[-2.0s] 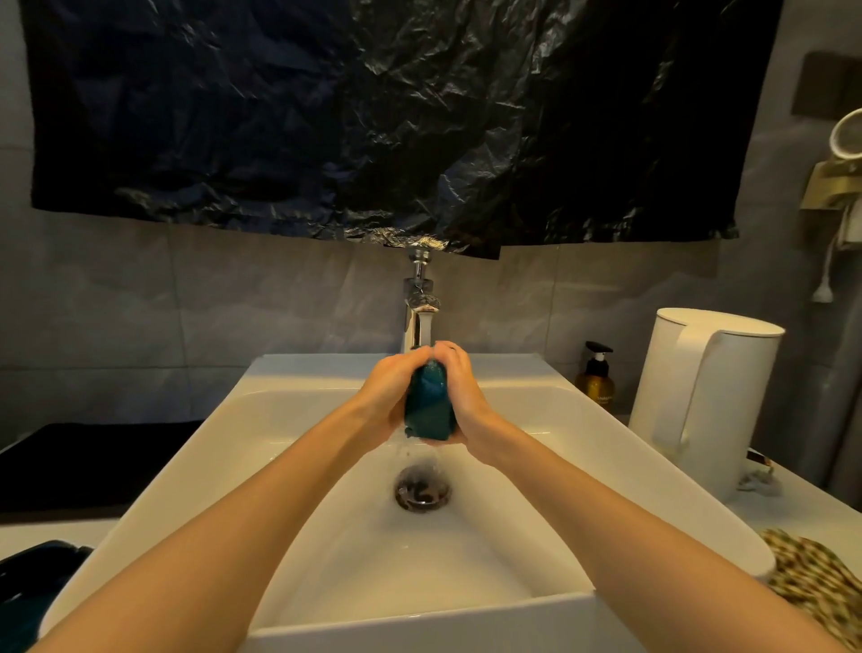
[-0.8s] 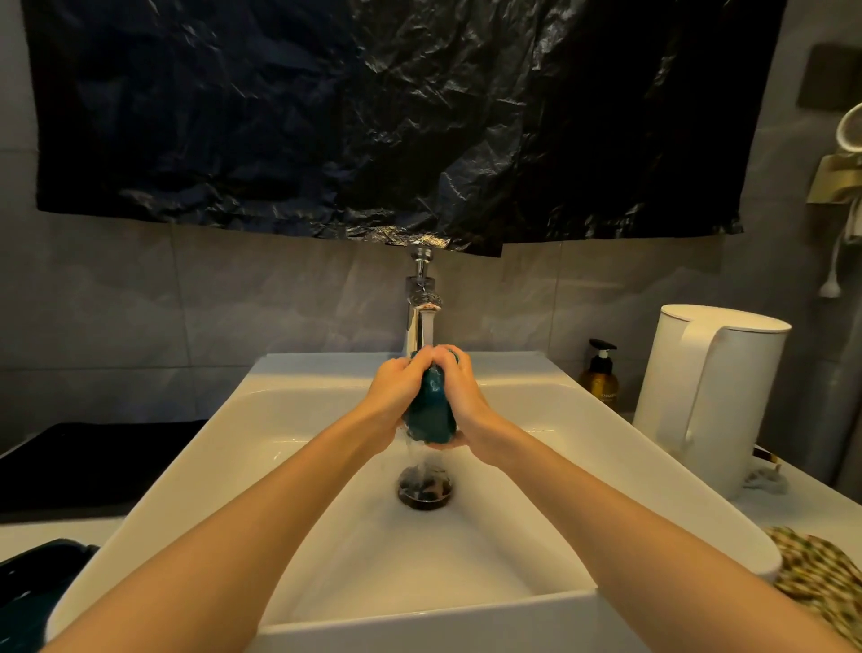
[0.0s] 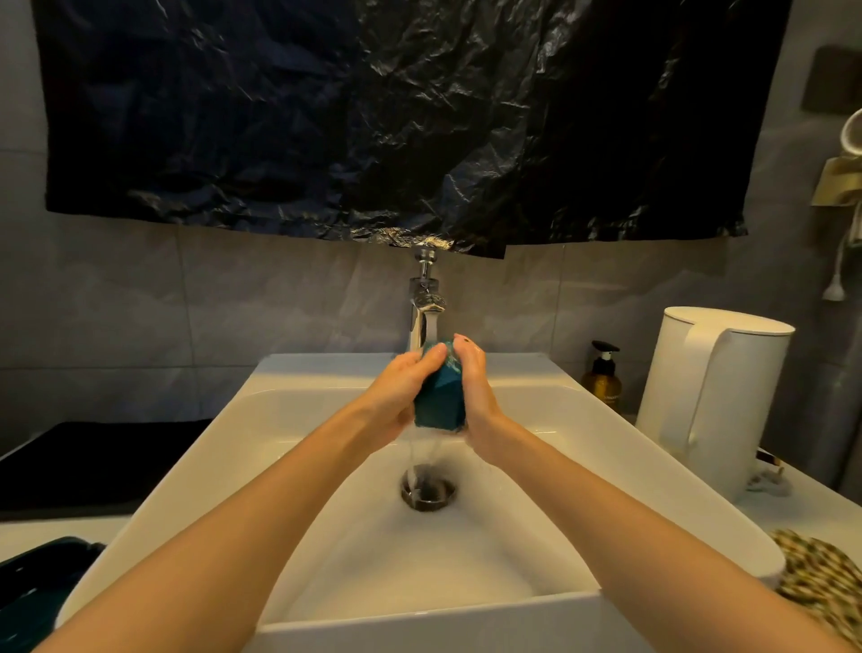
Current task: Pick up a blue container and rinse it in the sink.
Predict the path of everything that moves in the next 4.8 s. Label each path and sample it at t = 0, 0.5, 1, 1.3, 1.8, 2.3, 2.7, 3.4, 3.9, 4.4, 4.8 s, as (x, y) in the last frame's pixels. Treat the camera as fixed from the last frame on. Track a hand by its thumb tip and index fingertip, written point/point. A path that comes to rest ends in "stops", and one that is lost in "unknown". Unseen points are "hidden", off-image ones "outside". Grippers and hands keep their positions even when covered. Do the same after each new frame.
teal faceted ceramic ashtray: (440, 392) (427, 409) (427, 404) (444, 399) (446, 398) (452, 390) (438, 395) (447, 391) (434, 384) (445, 397) (440, 398)
left hand: (447, 347)/(458, 357) (433, 348)/(441, 367) (418, 345)/(436, 355) (444, 355)/(454, 362) (456, 360)/(464, 373) (449, 357)/(449, 363) (426, 348)/(436, 367) (439, 359)/(443, 375) (426, 343)/(445, 353) (439, 350)/(450, 364) (429, 347)/(439, 362)
right hand: (444, 340)/(437, 348) (422, 351)/(413, 368) (433, 347)/(432, 344) (446, 346)/(433, 362) (448, 343)/(421, 381) (457, 339)/(441, 358) (442, 345)/(441, 338) (453, 344)/(447, 335) (428, 351)/(429, 313) (446, 353)/(443, 347) (445, 347)/(445, 337)

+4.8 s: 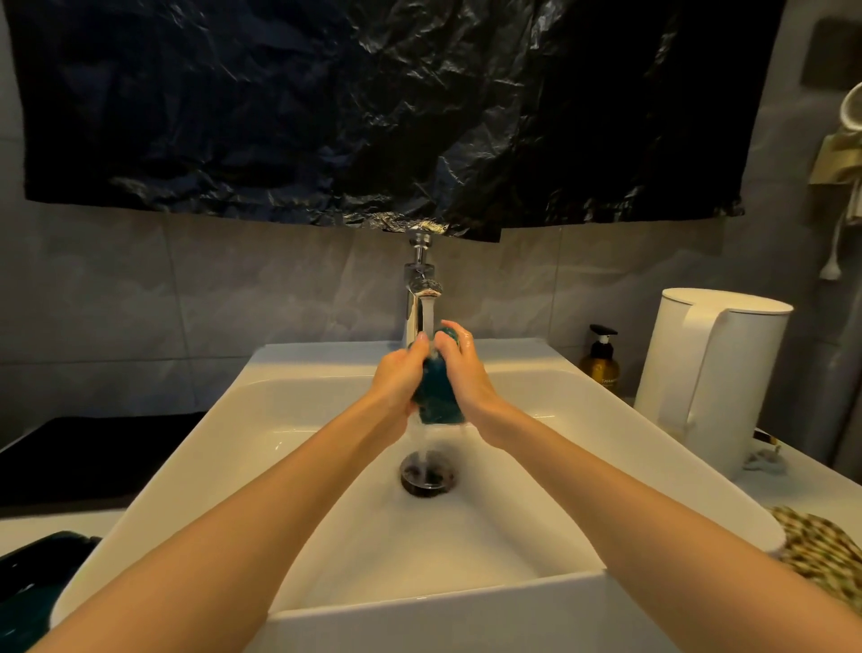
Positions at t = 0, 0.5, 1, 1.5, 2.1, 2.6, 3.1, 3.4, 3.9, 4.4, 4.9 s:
teal faceted ceramic ashtray: (438, 384) (427, 384) (419, 385) (413, 389) (404, 386) (405, 391) (393, 379) (396, 376) (388, 371) (386, 375) (409, 387)
left hand: (426, 333)/(436, 348) (401, 326)/(417, 352) (411, 326)/(417, 350) (411, 330)/(412, 352) (396, 335)/(408, 358) (404, 346)/(411, 365) (390, 348)/(401, 359) (389, 354)/(402, 362) (369, 362)/(382, 364) (364, 369)/(382, 369) (384, 337)/(404, 372)
right hand: (442, 332)/(442, 323) (421, 330)/(427, 338) (418, 332)/(421, 335) (403, 340)/(412, 343) (430, 353)/(406, 363) (415, 346)/(394, 371) (415, 358)/(397, 365) (426, 348)/(396, 365) (402, 387)/(390, 364) (406, 369)/(404, 365) (406, 374)/(411, 376)

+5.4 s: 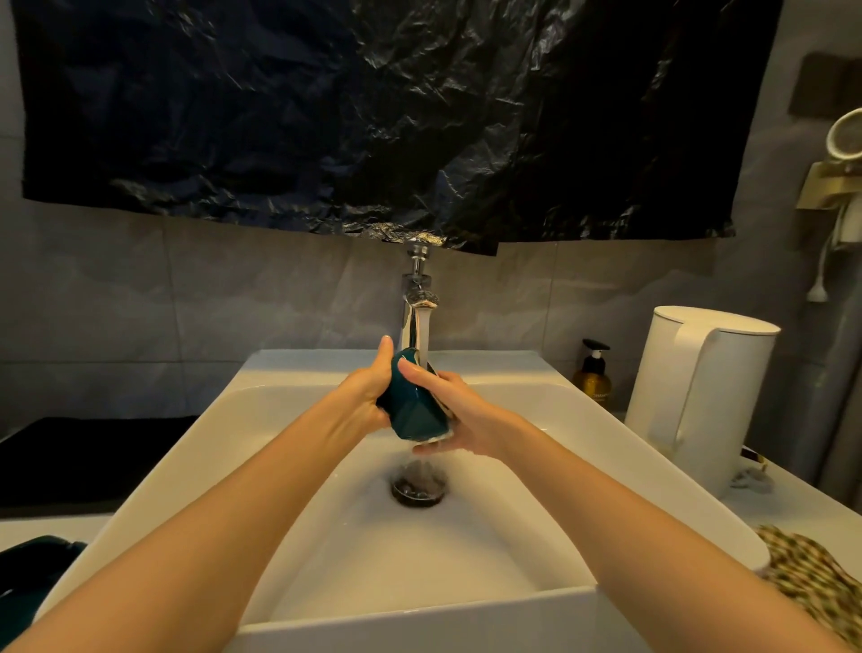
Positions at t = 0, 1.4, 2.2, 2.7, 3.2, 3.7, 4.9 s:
teal faceted ceramic ashtray: (414, 399) (409, 403) (416, 397) (379, 390) (386, 386) (444, 398) (438, 405)
left hand: (398, 337)/(416, 375) (414, 367)/(422, 382) (416, 361)/(429, 373) (372, 362)/(379, 367) (374, 331)/(383, 359) (459, 392)/(442, 404) (413, 417)/(415, 405)
right hand: (392, 365)/(408, 384) (405, 367)/(413, 382) (410, 354)/(429, 325) (379, 366)/(366, 365) (439, 366)/(418, 384) (450, 378)/(442, 386) (457, 393)/(451, 391)

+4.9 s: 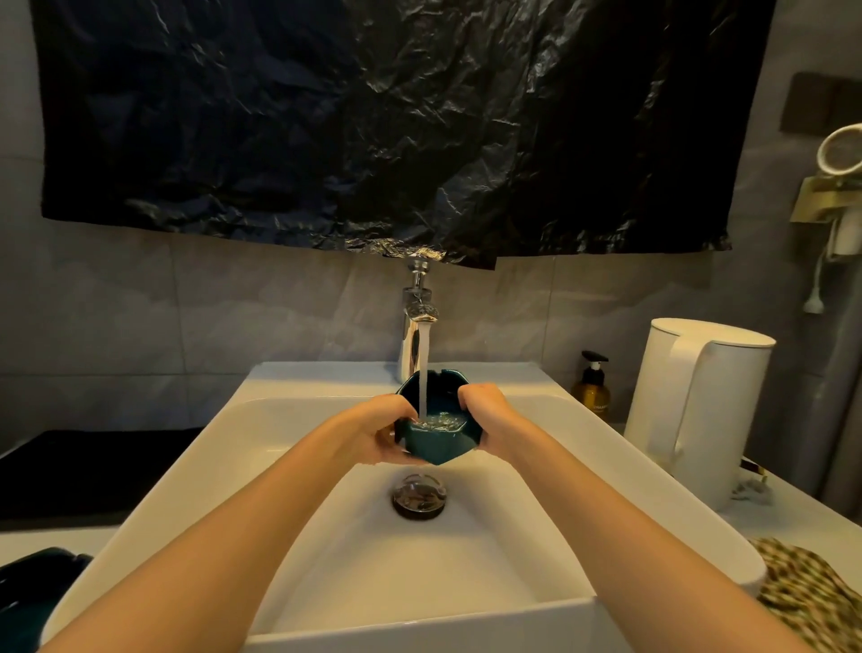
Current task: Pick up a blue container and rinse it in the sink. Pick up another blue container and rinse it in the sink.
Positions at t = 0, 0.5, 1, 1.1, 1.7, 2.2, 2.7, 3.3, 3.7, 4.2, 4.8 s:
teal faceted ceramic ashtray: (438, 417) (419, 413) (421, 416) (418, 418) (441, 443) (452, 410) (455, 398) (406, 411) (187, 428) outside hidden
left hand: (413, 429)/(415, 417) (405, 409)/(401, 409) (410, 400)/(408, 405) (407, 401)/(407, 410) (428, 424)/(426, 407) (432, 419)/(434, 370) (438, 412)/(435, 358) (383, 419)/(386, 401) (201, 420)/(223, 404) outside outside
right hand: (456, 405)/(451, 403) (447, 307)/(441, 259) (438, 295)/(416, 263) (444, 307)/(429, 272) (467, 442)/(448, 416) (470, 418)/(467, 383) (475, 399)/(473, 360) (429, 371)/(427, 355) (232, 458)/(235, 414) outside outside

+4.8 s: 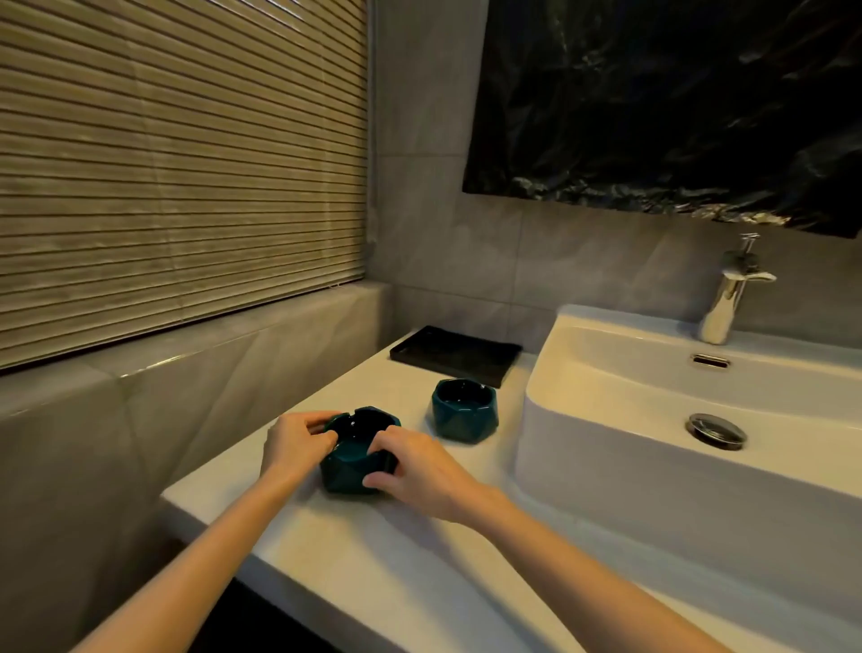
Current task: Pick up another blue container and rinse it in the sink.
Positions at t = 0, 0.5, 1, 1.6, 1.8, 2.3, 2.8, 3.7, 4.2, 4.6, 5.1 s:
teal faceted ceramic ashtray: (465, 409) (465, 409) (460, 407) (433, 363) (462, 330) (641, 339) (736, 378) (762, 367) (735, 361) (719, 349) (726, 341)
left hand: (327, 441)/(342, 416) (331, 437)/(354, 414) (414, 426)/(403, 401) (399, 352)/(383, 343) (451, 303)/(455, 330) (647, 320)/(640, 331) (740, 369)/(748, 343) (770, 390)/(783, 334) (730, 351)/(729, 329) (720, 336)/(706, 320) (722, 331)/(710, 309)
right hand: (364, 475)/(371, 457) (379, 452)/(372, 446) (448, 420)/(452, 405) (438, 378)/(437, 362) (478, 336)/(472, 324) (694, 313)/(677, 310) (791, 387)/(777, 366) (811, 370)/(809, 335) (805, 337)/(782, 332) (765, 246)/(764, 219) (748, 226)/(737, 218)

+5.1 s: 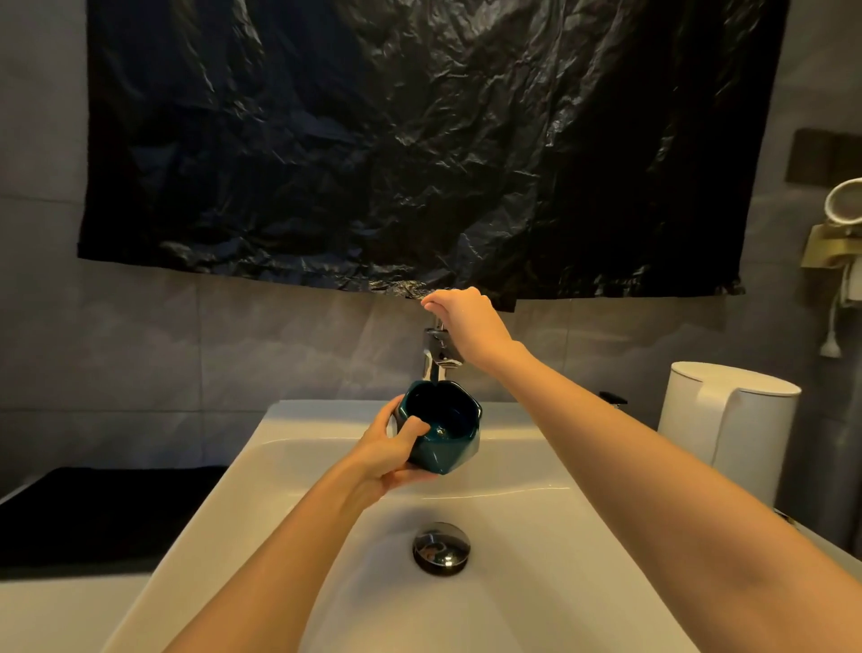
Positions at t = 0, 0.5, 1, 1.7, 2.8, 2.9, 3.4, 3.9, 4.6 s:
teal faceted ceramic ashtray: (439, 425) (443, 440) (433, 443) (443, 451) (431, 442) (431, 443) (432, 445) stops
left hand: (428, 425)/(417, 397) (430, 436)/(423, 409) (424, 437)/(418, 406) (428, 443)/(426, 409) (422, 439)/(415, 400) (421, 439)/(413, 400) (422, 444)/(416, 402) (430, 444)/(431, 410) (425, 440)/(418, 415)
right hand: (434, 305)/(425, 296) (450, 307)/(445, 287) (425, 484)/(418, 464) (430, 499)/(411, 449) (454, 483)/(439, 471) (449, 484)/(427, 472) (457, 481)/(435, 474) (441, 498)/(420, 445) (461, 444)/(453, 445)

